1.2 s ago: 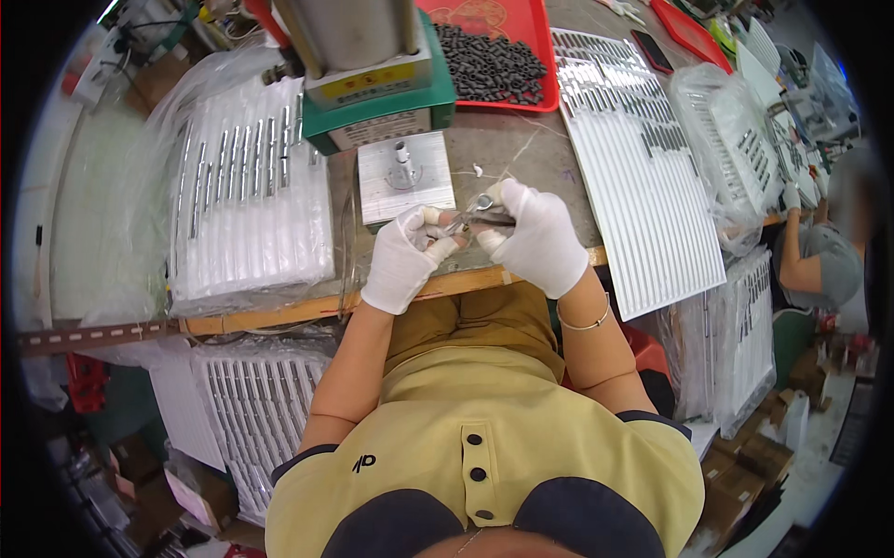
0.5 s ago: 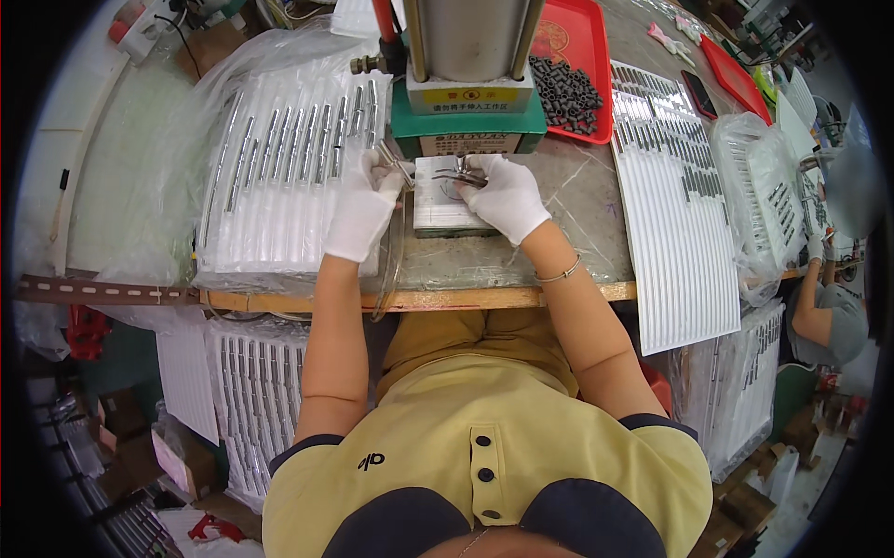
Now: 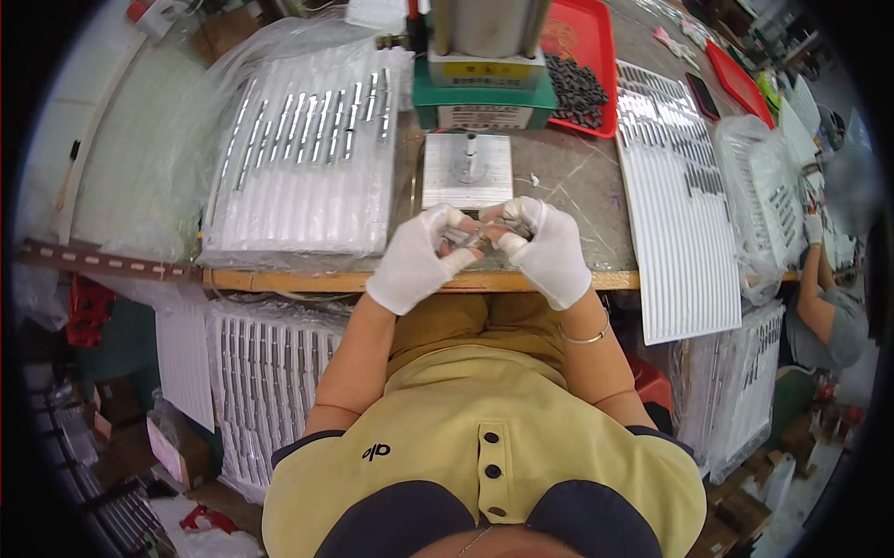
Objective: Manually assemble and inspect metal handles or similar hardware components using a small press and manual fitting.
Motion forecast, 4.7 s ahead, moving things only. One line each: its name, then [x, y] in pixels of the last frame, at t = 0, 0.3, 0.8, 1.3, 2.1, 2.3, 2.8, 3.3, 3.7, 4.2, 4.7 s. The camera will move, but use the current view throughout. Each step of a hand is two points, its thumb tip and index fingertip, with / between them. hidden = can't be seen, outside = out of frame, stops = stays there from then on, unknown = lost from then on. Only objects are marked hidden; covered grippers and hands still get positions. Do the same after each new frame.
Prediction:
metal tweezers: [506, 223] [523, 223] [617, 135] [604, 123] [596, 140] [589, 197] [662, 214] [703, 192] [588, 227] [526, 203] [475, 159]
long chrome handle tube: [464, 236] [393, 210] hidden hidden hidden hidden hidden hidden hidden hidden hidden
long chrome handle tube: hidden hidden hidden [347, 203] [501, 198] [521, 207] [545, 225] [527, 226] [517, 232] [453, 195] [411, 156]
short chrome sleeve: hidden hidden hidden hidden hidden hidden hidden hidden [578, 210] [517, 200] [481, 153]
left hand: [478, 251]/[473, 233] [396, 227]/[398, 205] [241, 188]/[233, 186] [364, 202]/[356, 201] [507, 215]/[501, 194] [530, 221]/[526, 204] [554, 244]/[551, 228] [548, 236]/[547, 216] [534, 245]/[532, 227] [491, 206]/[474, 187] [425, 164]/[420, 154]
right hand: [493, 233]/[489, 222] [524, 240]/[526, 219] [627, 144]/[626, 136] [621, 132]/[616, 127] [608, 153]/[603, 142] [594, 207]/[589, 192] [662, 222]/[656, 211] [701, 195]/[706, 197] [575, 231]/[586, 214] [508, 213]/[516, 197] [472, 173]/[486, 155]

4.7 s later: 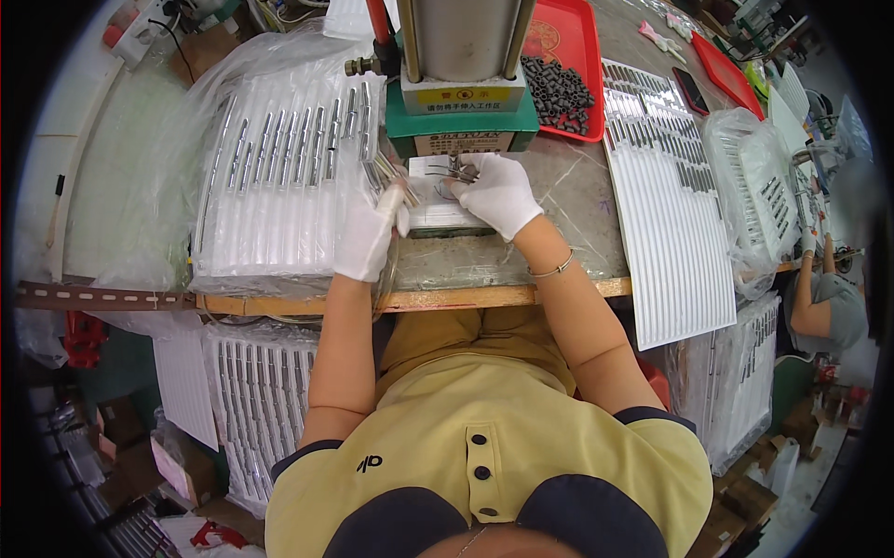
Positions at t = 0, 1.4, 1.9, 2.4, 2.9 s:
metal tweezers: [453, 173] [585, 122] [583, 118] [570, 217] [682, 179]
long chrome handle tube: hidden [315, 174] [412, 218] [509, 227] [512, 220]
left hand: [401, 184]/[396, 173] [331, 180]/[318, 177] [428, 232]/[420, 215] [518, 240]/[508, 225] [530, 243]/[529, 220]
right hand: [450, 188]/[464, 168] [593, 128]/[594, 126] [591, 129]/[592, 127] [572, 221]/[573, 216] [670, 182]/[670, 179]

